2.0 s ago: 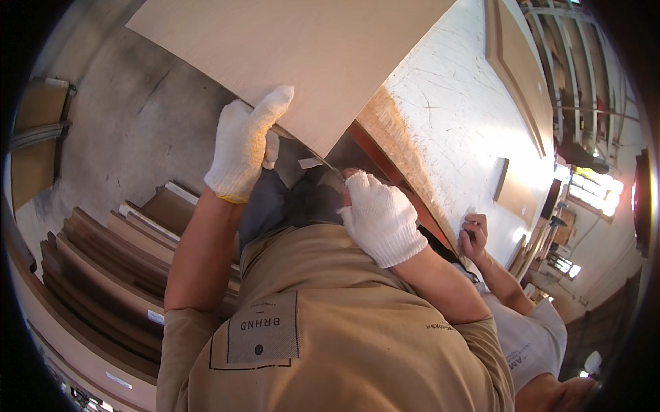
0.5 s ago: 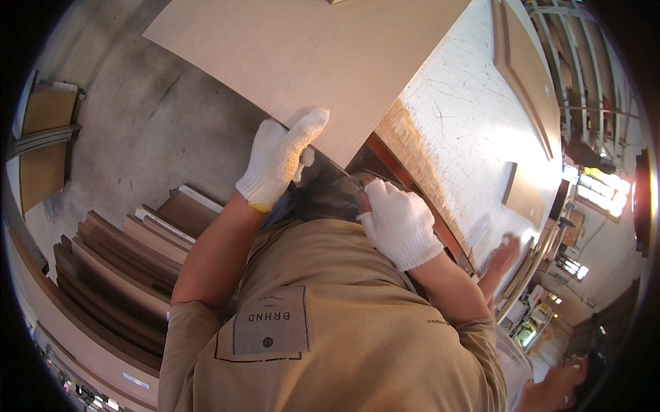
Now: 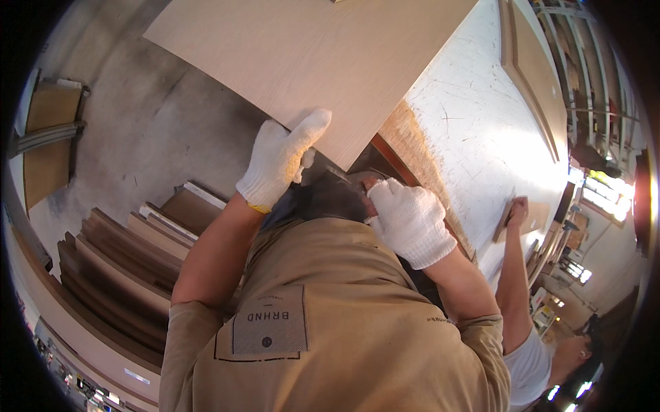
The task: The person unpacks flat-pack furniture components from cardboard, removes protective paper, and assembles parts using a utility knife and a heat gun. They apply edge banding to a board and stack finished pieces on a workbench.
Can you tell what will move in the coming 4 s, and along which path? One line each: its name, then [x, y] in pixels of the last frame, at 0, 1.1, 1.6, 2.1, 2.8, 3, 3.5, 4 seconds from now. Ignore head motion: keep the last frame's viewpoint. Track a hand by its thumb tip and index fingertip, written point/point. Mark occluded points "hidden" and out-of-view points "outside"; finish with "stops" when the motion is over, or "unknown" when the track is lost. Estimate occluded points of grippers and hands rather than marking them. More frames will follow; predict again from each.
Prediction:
utility knife: [351, 182] [470, 103] [470, 108] [470, 96] [479, 125] [477, 136] stops
large brown board: [315, 62] [359, 41] [372, 47] [348, 41] [373, 27] [381, 20] outside outside
wide brown board with label: [536, 77] [536, 77] [536, 77] [536, 77] [536, 77] [536, 77] [539, 90] [530, 90]
left hand: [321, 117]/[317, 136] outside outside outside outside outside [507, 50]/[501, 27] [484, 30]/[484, 14]
right hand: [371, 206]/[374, 194] [454, 126]/[471, 110] [416, 83]/[434, 63] [440, 132]/[458, 110] [469, 144]/[483, 135] [478, 149]/[489, 142] [529, 152]/[533, 148] [548, 137]/[548, 135]

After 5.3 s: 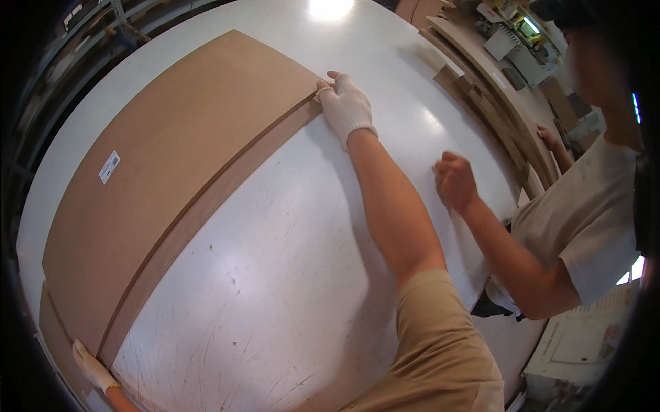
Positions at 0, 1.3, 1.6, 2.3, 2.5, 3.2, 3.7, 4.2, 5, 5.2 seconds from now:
wide brown board with label: [155, 180] [162, 155] [148, 175] [130, 202] [121, 218] [101, 343] [100, 353] [112, 345] [115, 395] [111, 393]
edge banding strip: [186, 211] [213, 167] [192, 193] [272, 230] [271, 321] [217, 317] [228, 313] [283, 379] outside outside
right hand: [330, 89]/[333, 78] [321, 88]/[320, 83] [301, 116]/[306, 120] [391, 281]/[391, 280] [432, 351]/[432, 347] outside [189, 343]/[194, 324] [202, 387]/[200, 373] outside outside

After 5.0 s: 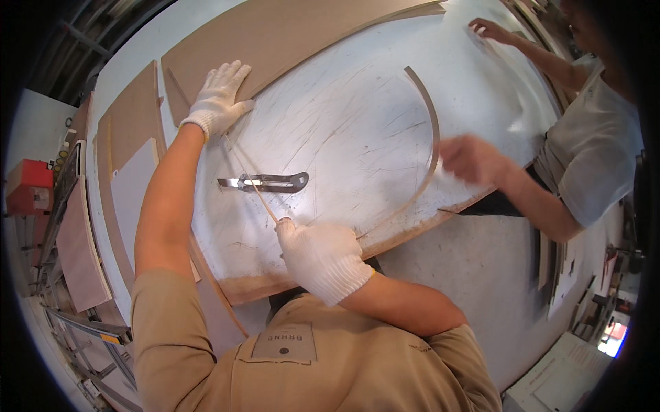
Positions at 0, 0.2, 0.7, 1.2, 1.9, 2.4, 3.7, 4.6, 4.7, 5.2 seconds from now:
utility knife: [266, 182] [266, 182] [266, 182] [266, 182] [252, 187] [267, 186] [260, 144] [308, 183] [315, 183] [315, 183]
large brown board: [132, 124] [132, 124] [132, 124] [226, 288] [223, 294] [133, 126] [137, 135] [131, 155] stops
white rectangular panel: [132, 196] [132, 196] [132, 196] [162, 216] [164, 229] [182, 206] [206, 221] [218, 244] stops
long narrow brown board: [105, 180] [105, 180] [105, 180] [117, 207] [143, 248] [135, 218] [151, 228] [163, 263] [169, 255] [166, 267]
wide brown board with label: [273, 36] [260, 42] [216, 47] [216, 47] [216, 47] [216, 47] hidden hidden hidden hidden
edge banding strip: [356, 239] [390, 283] [155, 182] hidden hidden hidden hidden hidden hidden hidden
left hand: [250, 101]/[245, 66] [249, 95]/[246, 62] [196, 119]/[192, 103] [144, 268]/[129, 267] [150, 277]/[145, 275] [134, 246]/[124, 243] [148, 215]/[131, 207] [162, 213]/[145, 196] [165, 207]/[148, 186] [145, 203]/[136, 179]
right hand: [298, 248]/[298, 236] [317, 309]/[313, 296] [240, 256]/[219, 236] unknown

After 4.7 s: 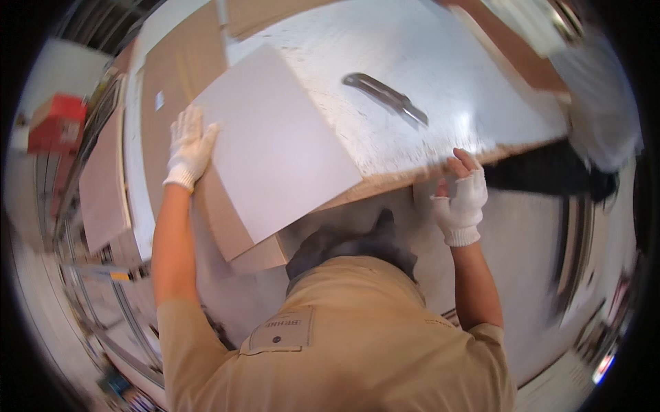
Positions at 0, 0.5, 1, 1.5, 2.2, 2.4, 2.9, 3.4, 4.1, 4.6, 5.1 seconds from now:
large brown board: [180, 72] [180, 72] [180, 72] [180, 72] [180, 72] [180, 72] [180, 72] [180, 72] [180, 72] [180, 72] [160, 146]
short flat wooden stick: hidden hidden hidden hidden [309, 158] [293, 129] [296, 134] hidden hidden hidden hidden
white-edged wooden slat: hidden hidden hidden hidden [277, 150] [277, 150] [277, 150] hidden hidden hidden [310, 259]
left hand: [210, 129]/[194, 109] [189, 122]/[183, 100] [174, 130]/[171, 103] [204, 133]/[199, 102] [183, 98]/[187, 76] [175, 94]/[181, 75] [169, 99]/[174, 81] [205, 119]/[198, 91] [202, 126]/[194, 96] [209, 124]/[200, 94] [219, 119]/[209, 92]
right hand: [442, 181]/[446, 158] [379, 228]/[381, 224] [321, 178]/[324, 172] [325, 182]/[328, 174] [310, 200]/[320, 191] [286, 183]/[299, 168] [282, 201]/[284, 196] [274, 189]/[275, 185] [283, 186]/[285, 180] [284, 202]/[286, 195] [316, 266]/[323, 259]

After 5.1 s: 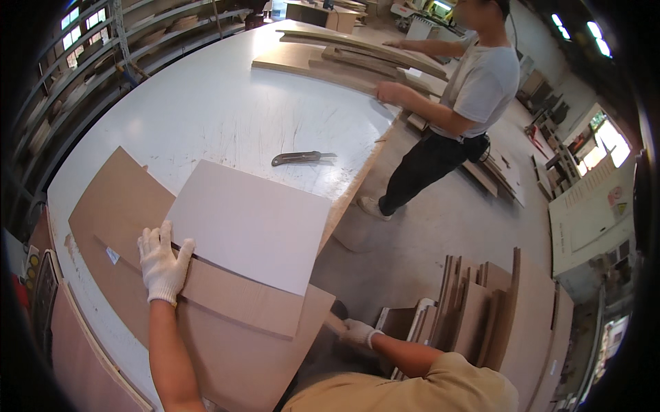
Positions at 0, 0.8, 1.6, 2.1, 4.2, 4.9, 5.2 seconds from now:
large brown board: [139, 294] [191, 326] stops
long narrow brown board: [211, 286] [215, 281] [215, 281] hidden [224, 286] [237, 282] [231, 282]
white-edged wooden slat: [335, 324] [395, 214] [389, 200] [218, 225] [387, 277] [385, 289] [359, 245]
left hand: [195, 240]/[172, 220] [197, 234]/[174, 216] [198, 242]/[173, 219] [215, 194]/[221, 190] [251, 222]/[224, 218] stops
right hand: [339, 337]/[338, 330] [386, 273]/[383, 236] [382, 236]/[380, 216] [342, 124]/[328, 103] [440, 297]/[422, 296] [438, 308]/[436, 291] [418, 257]/[405, 219]

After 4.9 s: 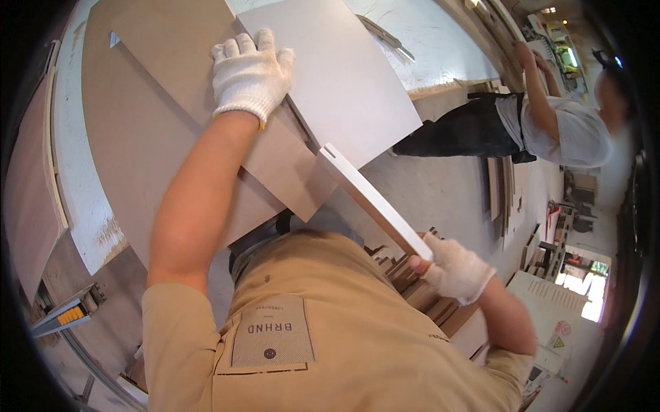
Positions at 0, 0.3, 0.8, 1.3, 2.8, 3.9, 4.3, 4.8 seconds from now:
white rectangular panel: [335, 82] [335, 82] [335, 82] [334, 79] [332, 128] hidden hidden hidden
long narrow brown board: [222, 103] [215, 100] [211, 126] [184, 138] outside outside outside [515, 12]
white-edged wooden slat: [376, 204] [397, 132] outside outside stops
left hand: [284, 51]/[259, 33] [279, 54]/[253, 34] [242, 68]/[207, 43] [195, 86]/[141, 86] outside outside [492, 9]/outside outside
right hand: [412, 262]/[416, 244] [455, 192]/[455, 146] [374, 0]/outside [368, 146]/[354, 151] [347, 145]/[342, 146] [437, 144]/[416, 119] [487, 61]/[503, 40] [503, 32]/[497, 23]

